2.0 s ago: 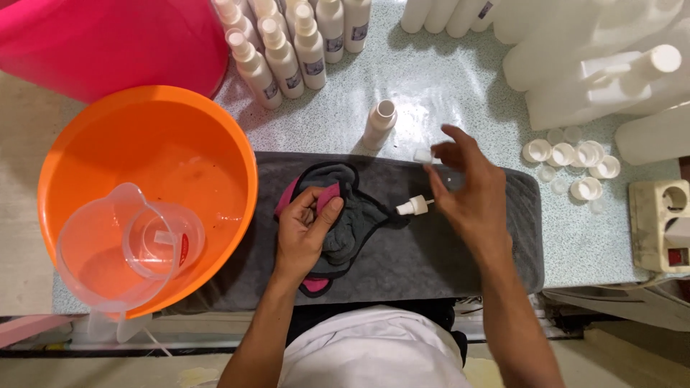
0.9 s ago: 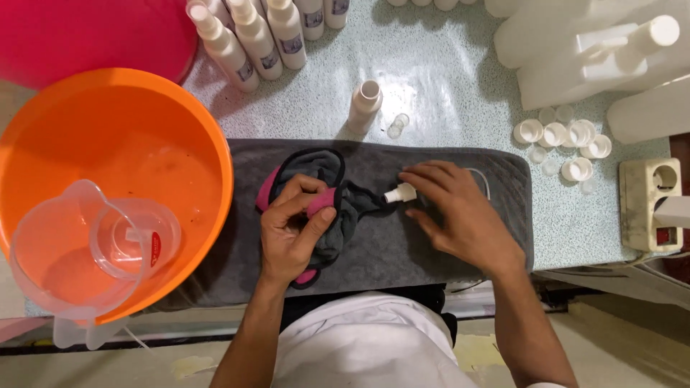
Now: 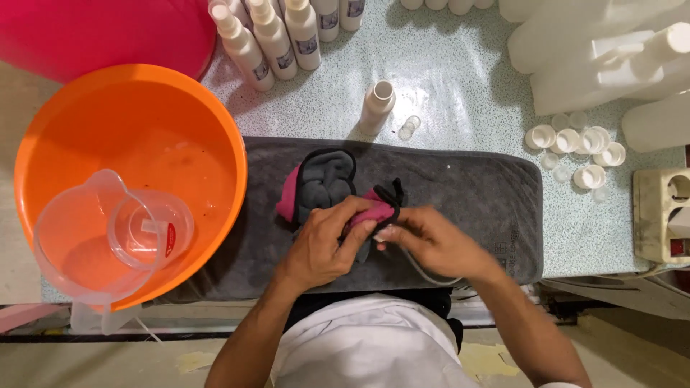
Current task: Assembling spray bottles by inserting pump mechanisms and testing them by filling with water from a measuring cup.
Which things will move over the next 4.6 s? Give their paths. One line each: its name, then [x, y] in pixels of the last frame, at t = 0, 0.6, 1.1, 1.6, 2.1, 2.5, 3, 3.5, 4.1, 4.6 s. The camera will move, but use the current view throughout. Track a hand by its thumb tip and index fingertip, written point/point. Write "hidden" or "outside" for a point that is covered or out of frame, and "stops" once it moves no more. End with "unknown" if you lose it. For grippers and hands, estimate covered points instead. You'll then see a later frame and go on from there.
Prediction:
white spray pump with dip tube: [384, 231] [376, 228] [369, 225] [378, 215] [374, 219] [377, 213] [378, 215] [381, 217] [381, 217] [381, 205]
grey and pink cloth: [336, 199] [331, 196] [322, 197] [322, 196] [319, 190] [317, 194] [320, 197] [322, 198] [322, 198] [327, 200]
left hand: [375, 217]/[384, 208] [370, 222]/[358, 206] [362, 204]/[351, 214] [364, 212]/[356, 201] [363, 204]/[358, 215] [362, 204]/[360, 201] [363, 209]/[362, 202] [364, 212]/[365, 200] [369, 211]/[365, 200] [342, 174]/[355, 178]
right hand: [379, 232]/[373, 243] [376, 225]/[371, 207] [362, 232]/[362, 216] [374, 219]/[372, 201] [370, 220]/[368, 200] [372, 218]/[372, 199] [372, 222]/[368, 203] [376, 224]/[370, 203] [377, 221]/[369, 201] [382, 214]/[372, 201]

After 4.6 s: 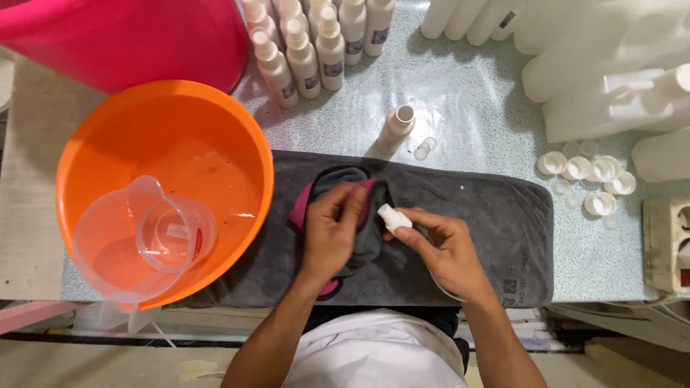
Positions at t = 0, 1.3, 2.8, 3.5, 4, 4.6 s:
white spray pump with dip tube: [397, 221] [418, 206] [496, 180] [545, 170] [501, 188] [642, 234]
grey and pink cloth: [345, 213] [344, 209] [350, 211] [352, 208] [367, 225] [516, 268]
left hand: [360, 189]/[373, 193] [393, 232]/[396, 209] [399, 231]/[397, 248] [381, 237]/[384, 221] [347, 218]/[346, 214] [497, 250]/[496, 239]
right hand: [396, 230]/[388, 216] [425, 214]/[409, 192] [507, 189]/[489, 171] [556, 176]/[530, 166] [518, 190]/[488, 195] [663, 244]/[647, 220]

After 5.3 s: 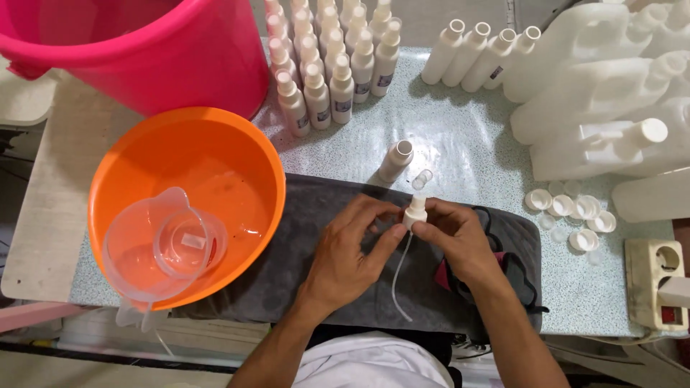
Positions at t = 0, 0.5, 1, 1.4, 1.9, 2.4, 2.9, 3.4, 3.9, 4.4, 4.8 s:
white spray pump with dip tube: [415, 216] [393, 220] [351, 206] stops
open white plastic bottle: [396, 161] [396, 161] [396, 161] [396, 161] [397, 158] [400, 158] [392, 178] [383, 193] [379, 194] [376, 200] [373, 200]
clear plastic measuring cup: [162, 245] [162, 245] [162, 245] [162, 245] [162, 245] [162, 245] [162, 245] [162, 245] [162, 245] [163, 240] [181, 226]
left hand: [403, 226]/[401, 209] [404, 228]/[394, 220] [366, 203]/[338, 218] [364, 205]/[336, 221] [354, 257]/[337, 286] [364, 258]/[347, 286] [352, 275]/[338, 294] [362, 268]/[351, 271] [190, 291]/[125, 285] [172, 287]/[136, 289] [170, 239]/[136, 236]
right hand: [411, 226]/[406, 212] [392, 230]/[400, 216] [434, 166]/[445, 128] [393, 180]/[410, 118] [395, 178]/[398, 136] [398, 175]/[405, 143] [394, 195]/[394, 152] [386, 209]/[383, 171] [383, 210]/[381, 179] [380, 216]/[376, 175] [378, 215]/[376, 184]

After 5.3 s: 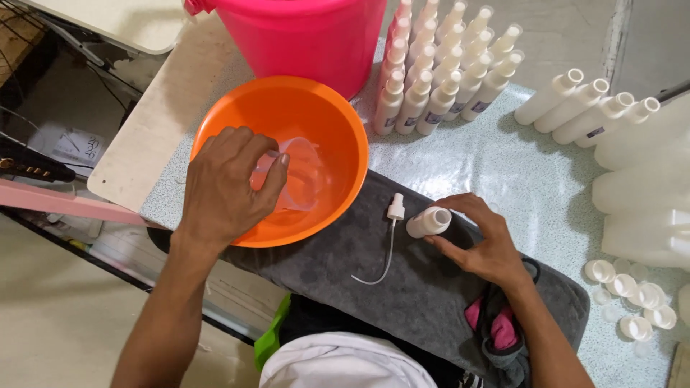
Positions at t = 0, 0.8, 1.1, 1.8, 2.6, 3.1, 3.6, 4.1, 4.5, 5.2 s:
clear plastic measuring cup: [289, 175] [298, 170] [301, 170] [279, 155] [306, 166] [318, 167] [304, 137] [313, 173] [321, 151] [310, 166]
left hand: [283, 157]/[275, 157] [288, 145]/[288, 149] [284, 143]/[283, 145] [237, 130]/[240, 135] [283, 121]/[270, 134] [299, 116]/[284, 130] [265, 83]/[247, 110] [309, 118]/[280, 136] [297, 92]/[280, 111] [289, 114]/[270, 136]

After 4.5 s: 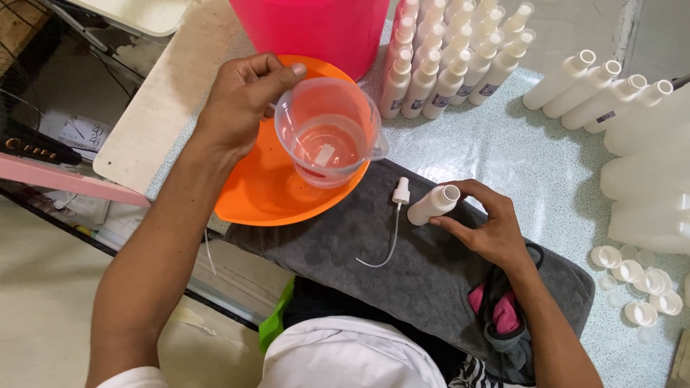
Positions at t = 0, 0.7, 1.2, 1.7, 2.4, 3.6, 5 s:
open white plastic bottle: [433, 204] [433, 205] [431, 205] [433, 209] [443, 207] [385, 213] [376, 201]
clear plastic measuring cup: [327, 131] [316, 147] [319, 119] [305, 127] [319, 143] [307, 154] [321, 160]
left hand: [304, 70]/[286, 89] [295, 93]/[275, 115] [274, 61]/[260, 92] [260, 65]/[247, 99] [277, 75]/[259, 110] [262, 73]/[253, 114] [299, 80]/[277, 123]
right hand: [432, 222]/[441, 190] [432, 223]/[441, 189] [429, 222]/[440, 192] [430, 229]/[446, 177] [439, 226]/[446, 191] [376, 225]/[395, 198] [364, 212]/[382, 188]

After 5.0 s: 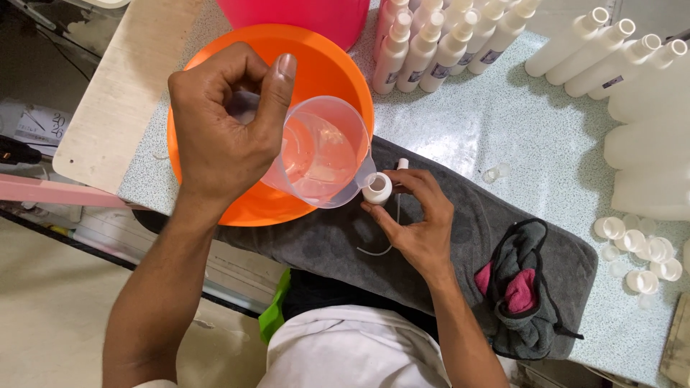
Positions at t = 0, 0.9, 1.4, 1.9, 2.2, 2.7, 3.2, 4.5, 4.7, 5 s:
clear plastic measuring cup: [317, 152] [324, 154] [326, 155] stops
left hand: [286, 58]/[262, 112] [298, 62]/[271, 115] [302, 63]/[273, 116] [304, 63]/[273, 115] [305, 62]/[274, 114] [308, 65]/[279, 118] stops

